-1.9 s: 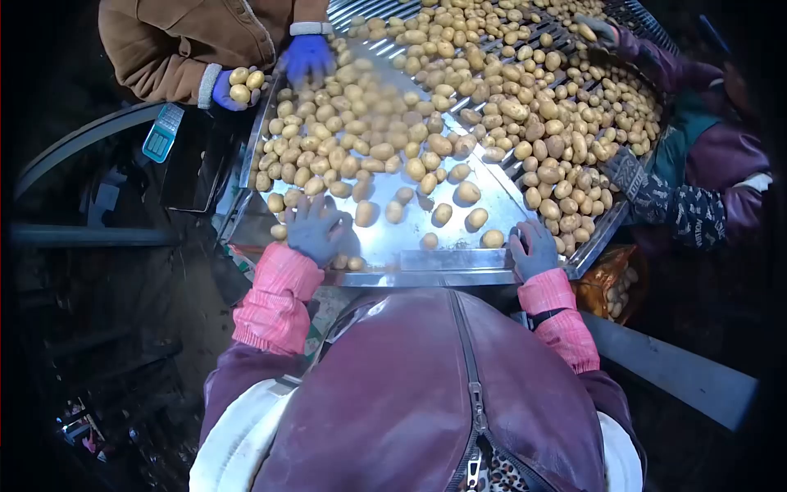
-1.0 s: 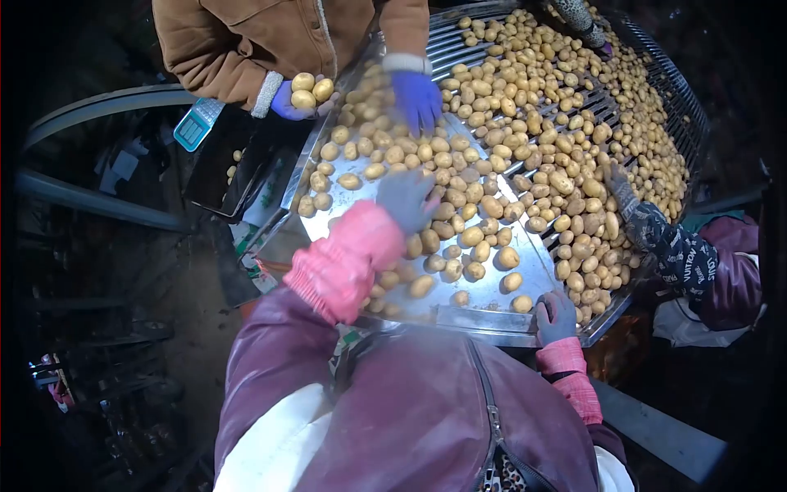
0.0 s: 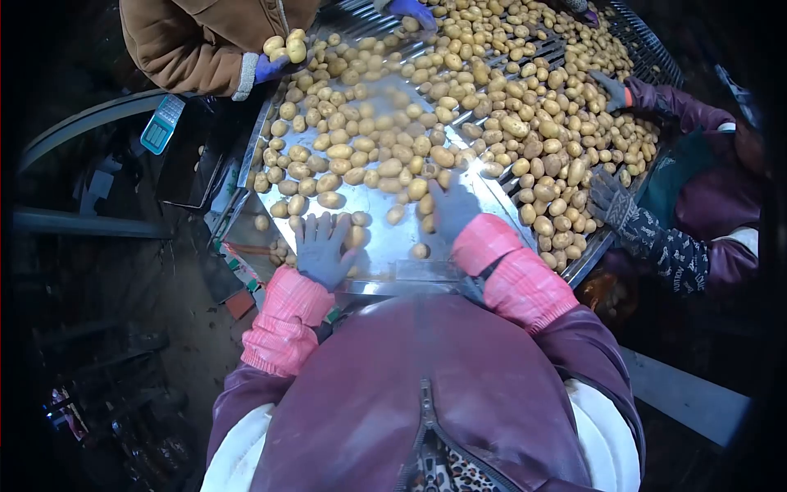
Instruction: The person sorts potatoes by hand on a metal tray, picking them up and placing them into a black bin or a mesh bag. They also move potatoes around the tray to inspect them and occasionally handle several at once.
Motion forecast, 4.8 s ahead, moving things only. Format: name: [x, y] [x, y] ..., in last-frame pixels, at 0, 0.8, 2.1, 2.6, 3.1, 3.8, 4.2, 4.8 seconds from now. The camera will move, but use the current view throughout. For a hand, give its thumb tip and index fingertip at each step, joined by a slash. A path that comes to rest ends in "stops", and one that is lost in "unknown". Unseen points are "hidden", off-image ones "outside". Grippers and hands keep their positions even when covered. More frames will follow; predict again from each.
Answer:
left hand: [354, 252]/[346, 218] [354, 255]/[357, 247] [359, 247]/[375, 236] [362, 241]/[379, 233] [362, 241]/[377, 234] [337, 231]/[360, 231] [338, 231]/[363, 233] [347, 224]/[377, 227]
right hand: [428, 215]/[432, 184] [443, 198]/[439, 172] [425, 98]/[434, 73] [417, 169]/[404, 144] [381, 126]/[378, 109] [409, 175]/[410, 145] [413, 173]/[410, 143] [466, 173]/[456, 153]

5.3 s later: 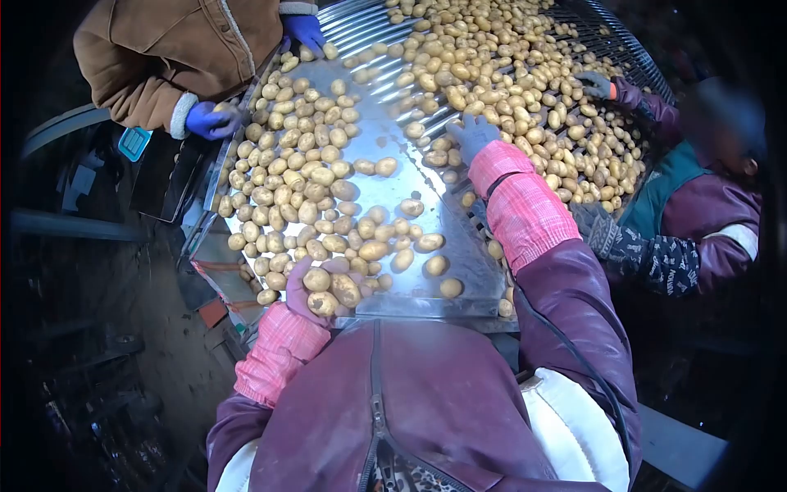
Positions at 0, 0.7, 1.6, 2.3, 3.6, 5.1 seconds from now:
handful of yellow potatoes: [328, 292] [331, 294] [406, 294] [497, 353] [487, 418] hidden
left hand: [301, 255]/[344, 256] [309, 257]/[354, 260] [409, 253]/[437, 279] [506, 318]/[521, 331] [471, 366]/[484, 359] [406, 313]/[417, 299]
right hand: [463, 146]/[454, 129] [428, 173]/[422, 151] [473, 360]/[463, 345] [510, 367]/[519, 354] [499, 413]/[499, 406] [488, 276]/[512, 241]

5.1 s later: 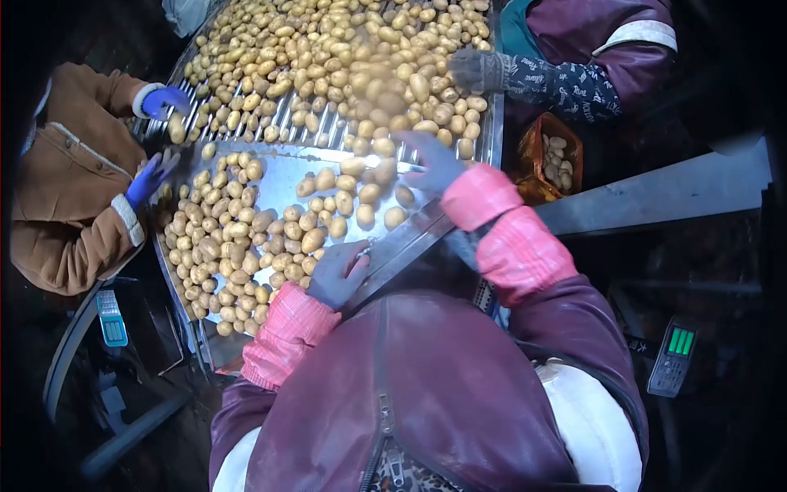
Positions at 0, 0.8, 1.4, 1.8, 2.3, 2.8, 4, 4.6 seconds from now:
handful of yellow potatoes: hidden hidden hidden hidden [295, 302] [296, 309] [263, 283] [306, 266]
left hand: [365, 264]/[365, 246] [374, 269]/[372, 251] [327, 261]/[320, 248] [311, 275]/[314, 266] [275, 292]/[291, 280] [277, 289]/[291, 276] [233, 271]/[245, 241] [303, 253]/[303, 240]
right hand: [404, 179]/[398, 137] [427, 187]/[412, 156] [333, 187]/[314, 166] [287, 181]/[274, 180] [335, 245]/[303, 222] [305, 264]/[282, 251] [306, 194]/[299, 179] [404, 173]/[403, 177]

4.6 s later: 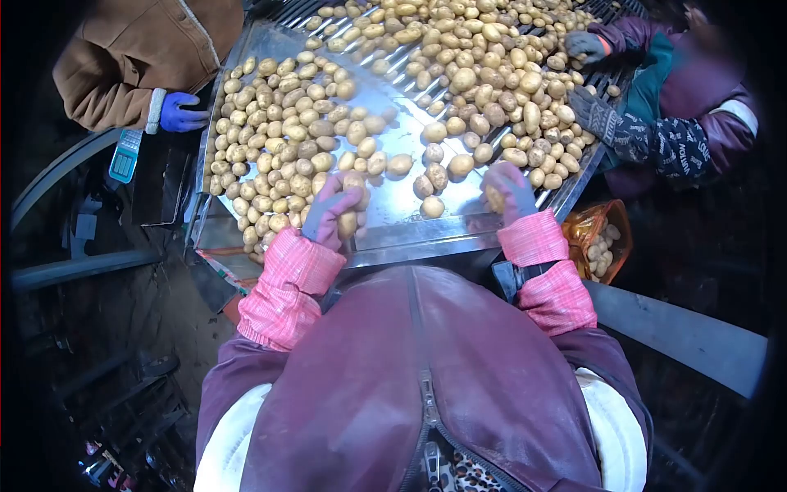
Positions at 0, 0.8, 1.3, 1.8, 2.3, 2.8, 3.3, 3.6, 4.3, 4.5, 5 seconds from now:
handful of yellow potatoes: [350, 203] [326, 230] [344, 226] [372, 211] [363, 211] [353, 212] [343, 212] [343, 202] [355, 213] [363, 216] [356, 223]
left hand: [357, 190]/[361, 178] [318, 191]/[330, 192] [347, 187]/[361, 185] [373, 168]/[391, 174] [380, 154]/[377, 151] [392, 141]/[393, 142] [342, 177]/[371, 181] [330, 166]/[369, 169] [349, 178]/[381, 172] [362, 190]/[386, 180] [342, 198]/[375, 203]
right hand: [485, 175]/[482, 178] [479, 158]/[485, 140] [478, 136]/[484, 118] [424, 156]/[424, 146] [523, 172]/[529, 150] [483, 191]/[484, 167] [471, 161]/[467, 147] [424, 174]/[419, 142] [452, 182]/[457, 159] [446, 208]/[453, 184] [378, 181]/[372, 157]

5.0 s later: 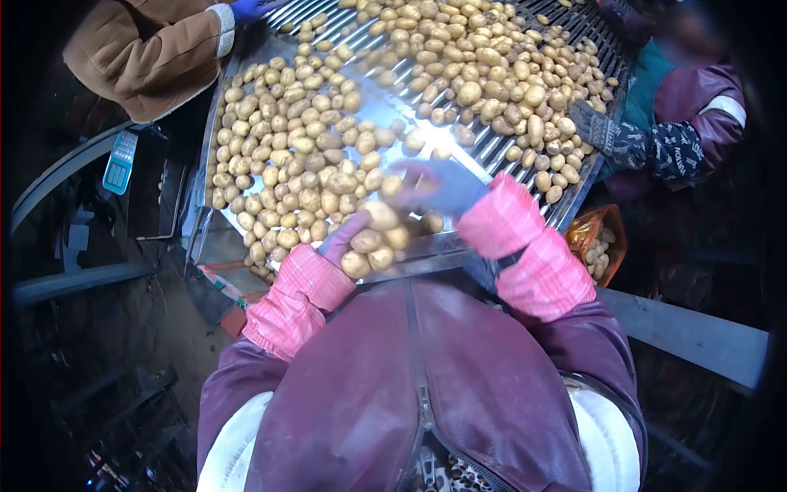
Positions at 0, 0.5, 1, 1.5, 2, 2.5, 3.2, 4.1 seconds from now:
handful of yellow potatoes: [374, 240] [315, 266] [322, 264] [394, 302] [462, 284] hidden hidden hidden
oval yellow potato: hidden hidden hidden [496, 290] [497, 285] [538, 296] [525, 307] [487, 265]
left hand: [360, 215]/[392, 219] [290, 240]/[327, 231] [298, 238]/[337, 233] [384, 274]/[411, 277] [461, 264]/[468, 266] [425, 222]/[411, 208] [459, 237]/[446, 192] [451, 311]/[450, 279]
right hand: [399, 198]/[389, 173] [408, 153]/[402, 133] [393, 191]/[389, 172] [477, 273]/[462, 257] [498, 260]/[490, 255] [548, 279]/[531, 272] [529, 286]/[511, 287] [499, 254]/[492, 252]

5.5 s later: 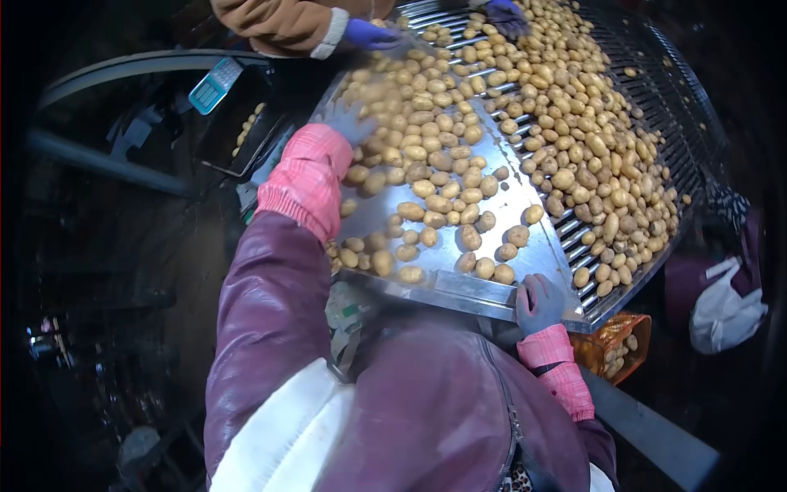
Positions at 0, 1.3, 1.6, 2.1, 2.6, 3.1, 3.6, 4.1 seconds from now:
left hand: [376, 128]/[361, 106] [425, 244]/[419, 220] [357, 129]/[350, 116] [392, 128]/[386, 118] [419, 159]/[451, 149] [411, 264]/[428, 246] [401, 260]/[401, 247] [432, 290]/[440, 272]
right hand: [523, 290]/[529, 279] [523, 291]/[528, 281] [523, 289]/[528, 281] [525, 288]/[530, 280] [524, 289]/[531, 278] [512, 263]/[528, 211] [464, 238]/[454, 201] [431, 243]/[423, 203]

